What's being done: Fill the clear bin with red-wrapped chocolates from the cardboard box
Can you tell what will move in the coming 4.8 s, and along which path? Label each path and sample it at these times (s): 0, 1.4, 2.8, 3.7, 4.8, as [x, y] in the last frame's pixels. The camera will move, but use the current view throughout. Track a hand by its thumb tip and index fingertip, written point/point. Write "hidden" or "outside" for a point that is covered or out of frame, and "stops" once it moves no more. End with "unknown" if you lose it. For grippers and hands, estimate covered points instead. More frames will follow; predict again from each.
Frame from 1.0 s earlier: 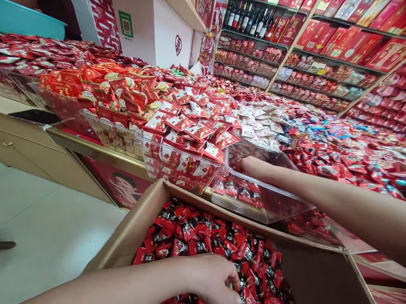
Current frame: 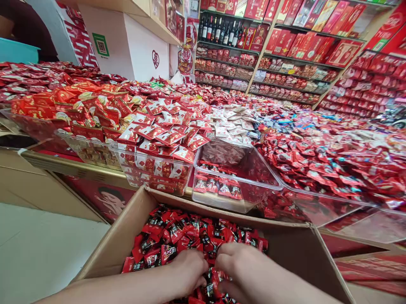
red and black wrapped chocolate: [212, 277] [221, 249] [221, 169] [219, 166] hidden
left hand: [206, 287]/[208, 282] [226, 248]/[226, 245] [194, 302]/[193, 283] [194, 278]/[204, 273] [222, 237]/[220, 221]
right hand: [226, 289]/[224, 283] [220, 258]/[217, 243] [226, 175]/[229, 173] [225, 170]/[227, 167] [245, 247]/[234, 242]

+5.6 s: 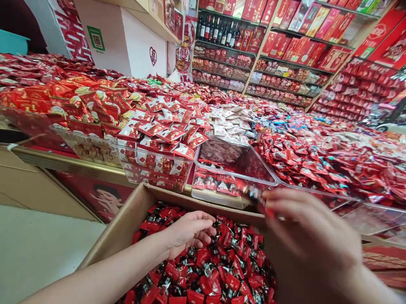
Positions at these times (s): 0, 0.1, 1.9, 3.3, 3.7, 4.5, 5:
red and black wrapped chocolate: [254, 195] [252, 167] hidden hidden hidden hidden hidden
red and black wrapped chocolate: hidden hidden hidden [228, 238] [227, 254] [254, 154] [204, 162]
red and black wrapped chocolate: hidden hidden hidden [216, 264] [209, 278] [213, 258] [210, 260]
right hand: [267, 220]/[260, 208] [262, 187]/[258, 180] [220, 288]/[213, 277] [232, 232]/[232, 236] [225, 265]/[226, 252] [262, 154]/[261, 152] [204, 169]/[203, 162]

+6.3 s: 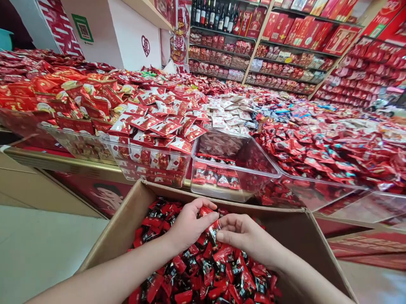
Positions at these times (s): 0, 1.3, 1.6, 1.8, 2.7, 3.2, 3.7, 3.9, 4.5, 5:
red and black wrapped chocolate: [217, 236] [212, 162] [211, 162] [210, 160] hidden hidden hidden hidden hidden hidden
red and black wrapped chocolate: [206, 216] [212, 234] [212, 236] [214, 237] [217, 224] [255, 142] [229, 174] [227, 175] [221, 178] hidden
left hand: [218, 213]/[216, 208] [222, 244]/[224, 238] [221, 245]/[224, 239] [216, 240]/[224, 233] [220, 214]/[224, 209] [213, 208]/[219, 218] [219, 238]/[221, 237] [219, 246]/[222, 243] [217, 252]/[224, 249] [217, 254]/[224, 251]
right hand: [219, 237]/[218, 235] [212, 173]/[210, 171] [212, 172]/[210, 171] [211, 171]/[212, 170] [223, 229]/[225, 232] [258, 152]/[261, 148] [230, 174]/[229, 170] [231, 178]/[228, 175] [227, 182]/[226, 179] [212, 186]/[212, 175]

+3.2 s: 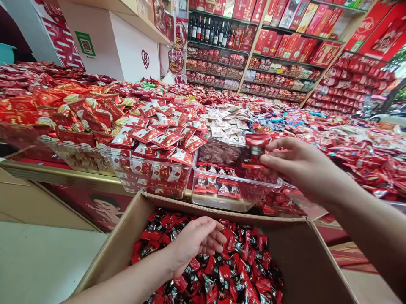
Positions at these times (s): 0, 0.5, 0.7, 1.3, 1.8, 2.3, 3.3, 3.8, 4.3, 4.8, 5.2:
red and black wrapped chocolate: [255, 154] [229, 184] [228, 184] [221, 188] hidden hidden hidden hidden hidden hidden hidden
left hand: [216, 221]/[222, 230] [222, 253]/[225, 251] [223, 261]/[226, 257] [221, 267]/[228, 264] [221, 270]/[228, 266] [221, 269]/[228, 267] [221, 275]/[226, 270] [219, 278]/[223, 272] [218, 278]/[223, 274] [206, 297]/[210, 285] outside/[217, 284]
right hand: [258, 164]/[261, 160] [230, 183]/[229, 180] [232, 187]/[229, 184] [228, 192]/[227, 189] [213, 197]/[213, 185] [212, 190]/[214, 182] [206, 183]/[209, 182] [213, 186]/[214, 187] [209, 183]/[208, 184] [227, 183]/[226, 184] [232, 169]/[227, 168]

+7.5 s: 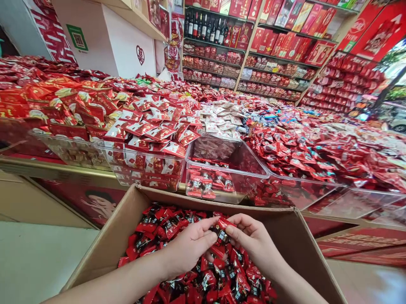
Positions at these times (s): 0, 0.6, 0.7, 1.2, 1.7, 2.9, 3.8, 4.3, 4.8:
red and black wrapped chocolate: [222, 230] [226, 230] [244, 157] [228, 183] [229, 191] stops
red and black wrapped chocolate: hidden hidden hidden hidden hidden [201, 256] [252, 156] [219, 173] [217, 174]
left hand: [221, 236]/[224, 218] [205, 214]/[219, 232] [211, 218]/[219, 235] [213, 230]/[216, 242] [214, 238]/[215, 245] [196, 268]/[203, 254] [209, 262]/[213, 251] [204, 275]/[208, 267] [199, 280]/[201, 273]
right hand: [226, 227]/[225, 227] [234, 243]/[224, 229] [241, 170]/[242, 164] [232, 184]/[229, 180] [227, 181]/[226, 178] [210, 277]/[209, 276] [264, 157]/[258, 150] [224, 176]/[222, 175] [220, 172]/[218, 173]

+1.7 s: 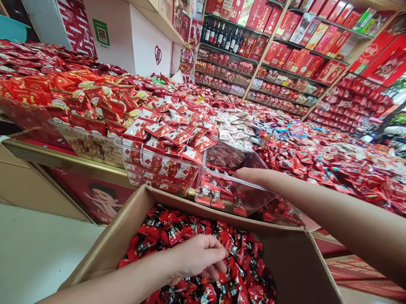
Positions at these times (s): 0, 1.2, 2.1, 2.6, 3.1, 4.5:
red and black wrapped chocolate: hidden [205, 266] [279, 172] [231, 181] [228, 182] [228, 199]
left hand: [226, 251]/[225, 258] [203, 280]/[209, 265] [218, 275]/[221, 263] [212, 290]/[214, 280] [206, 294]/[206, 285] [202, 287]/[202, 283]
right hand: [239, 190]/[239, 188] [216, 291]/[214, 290] [294, 174]/[288, 166] [237, 185]/[234, 184] [233, 181]/[230, 181] [210, 165]/[213, 161]

